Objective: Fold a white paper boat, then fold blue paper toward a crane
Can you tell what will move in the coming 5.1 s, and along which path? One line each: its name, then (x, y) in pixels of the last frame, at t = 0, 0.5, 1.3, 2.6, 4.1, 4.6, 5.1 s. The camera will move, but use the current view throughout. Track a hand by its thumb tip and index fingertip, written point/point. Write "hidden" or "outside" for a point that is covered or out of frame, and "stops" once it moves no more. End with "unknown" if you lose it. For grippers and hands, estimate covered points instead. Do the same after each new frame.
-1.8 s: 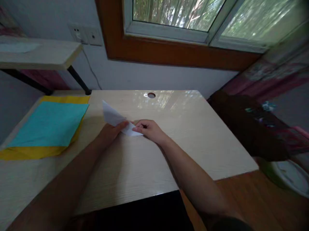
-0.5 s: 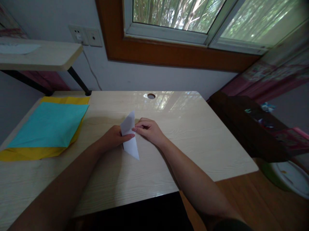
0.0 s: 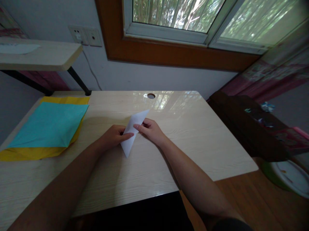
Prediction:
white paper boat: (132, 131) (136, 126) (144, 118) (148, 114) (132, 134) (128, 125) (125, 129)
left hand: (133, 135)/(131, 139) (133, 132)/(132, 138) (133, 130)/(128, 132) (133, 131)/(131, 136) (131, 127)/(124, 132) (119, 117)/(118, 122) (118, 116)/(117, 121)
right hand: (135, 125)/(137, 128) (142, 119)/(145, 126) (152, 112)/(155, 121) (155, 110)/(156, 120) (134, 128)/(139, 133) (133, 132)/(136, 135) (134, 132)/(136, 136)

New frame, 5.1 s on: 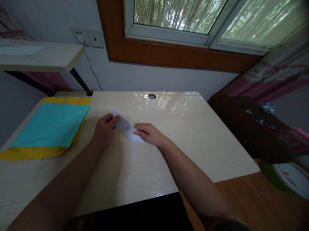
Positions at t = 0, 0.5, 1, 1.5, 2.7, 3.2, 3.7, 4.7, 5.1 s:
white paper boat: (127, 129) (125, 130) (123, 129) (127, 119) (126, 126) (128, 127) (128, 127) (132, 126) (133, 125)
left hand: (120, 116)/(118, 122) (113, 114)/(113, 118) (110, 114)/(108, 118) (115, 112)/(117, 109) (118, 118)/(121, 107) (128, 127)/(122, 107) (127, 124)/(122, 108) (129, 126)/(128, 110) (126, 122)/(127, 109)
right hand: (135, 132)/(137, 136) (134, 133)/(136, 137) (134, 130)/(135, 134) (139, 121)/(139, 123) (134, 129)/(131, 128) (132, 130)/(129, 126) (134, 129)/(129, 127) (132, 130)/(132, 128) (135, 127)/(135, 127)

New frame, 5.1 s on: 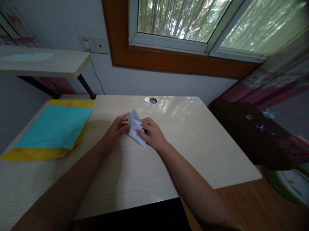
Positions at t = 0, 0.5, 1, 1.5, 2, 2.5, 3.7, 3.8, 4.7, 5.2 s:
white paper boat: (136, 129) (134, 133) (134, 138) (131, 130) (131, 117) (133, 119) stops
left hand: (129, 126)/(130, 114) (123, 120)/(127, 116) (123, 121)/(126, 122) (112, 116)/(115, 116) (110, 114)/(113, 112) (117, 117)/(118, 115) (116, 118)/(116, 116) stops
right hand: (137, 131)/(137, 131) (136, 133)/(141, 139) (136, 138)/(141, 143) (147, 120)/(140, 125) (153, 115)/(150, 115) (151, 118)/(150, 117) stops

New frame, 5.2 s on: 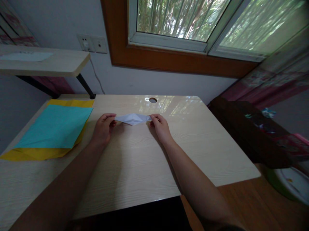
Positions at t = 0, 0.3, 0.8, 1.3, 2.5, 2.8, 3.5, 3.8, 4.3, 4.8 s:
left hand: (116, 118)/(115, 115) (116, 118)/(115, 115) (115, 118)/(115, 115) (119, 119)/(117, 114) (129, 130)/(130, 130) (129, 130)/(129, 130) (117, 117)/(115, 113) (109, 114)/(111, 114) (116, 116)/(117, 118) (116, 116)/(117, 118)
right hand: (152, 117)/(149, 118) (153, 116)/(150, 118) (152, 115)/(149, 117) (149, 119)/(148, 118) (149, 119)/(148, 119) (149, 119)/(148, 119) (150, 119)/(148, 119) (151, 119)/(149, 118) (151, 119)/(148, 117) (147, 120)/(142, 121)

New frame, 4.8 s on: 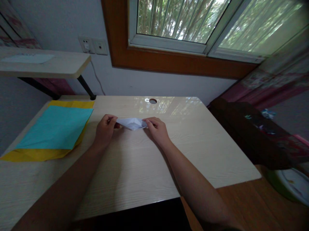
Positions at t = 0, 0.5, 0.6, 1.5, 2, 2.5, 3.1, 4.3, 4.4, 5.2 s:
white paper boat: (132, 123) (140, 119) (142, 118) (193, 116) (192, 117) (192, 115) (203, 119) (204, 122) stops
left hand: (117, 117)/(117, 119) (114, 116)/(114, 117) (113, 116)/(114, 117) (116, 118)/(116, 118) (116, 119)/(117, 119) (117, 120)/(119, 120) (117, 120)/(119, 121) (117, 120)/(120, 120) (117, 120)/(119, 121) (110, 120)/(112, 116)
right hand: (147, 121)/(142, 122) (155, 119)/(150, 121) (157, 119)/(152, 120) (198, 125)/(198, 119) (197, 127)/(198, 121) (188, 126)/(188, 123) (199, 129)/(202, 128) (150, 128)/(146, 123) (144, 128)/(140, 124) (142, 130)/(137, 125)

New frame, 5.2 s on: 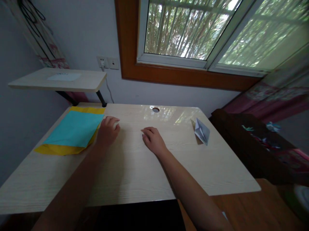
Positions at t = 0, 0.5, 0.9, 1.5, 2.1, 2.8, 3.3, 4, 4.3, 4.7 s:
blue paper sheet: (76, 129) (75, 128) (74, 128) (73, 128) (98, 118) (138, 134) (139, 141) stops
right hand: (144, 136)/(141, 131) (145, 135)/(142, 131) (145, 135)/(142, 132) (145, 135)/(142, 134) (145, 135)/(142, 133) (162, 123)/(158, 119) (153, 130)/(151, 123) (144, 136)/(146, 127) (143, 137)/(148, 127) (146, 139)/(150, 127)

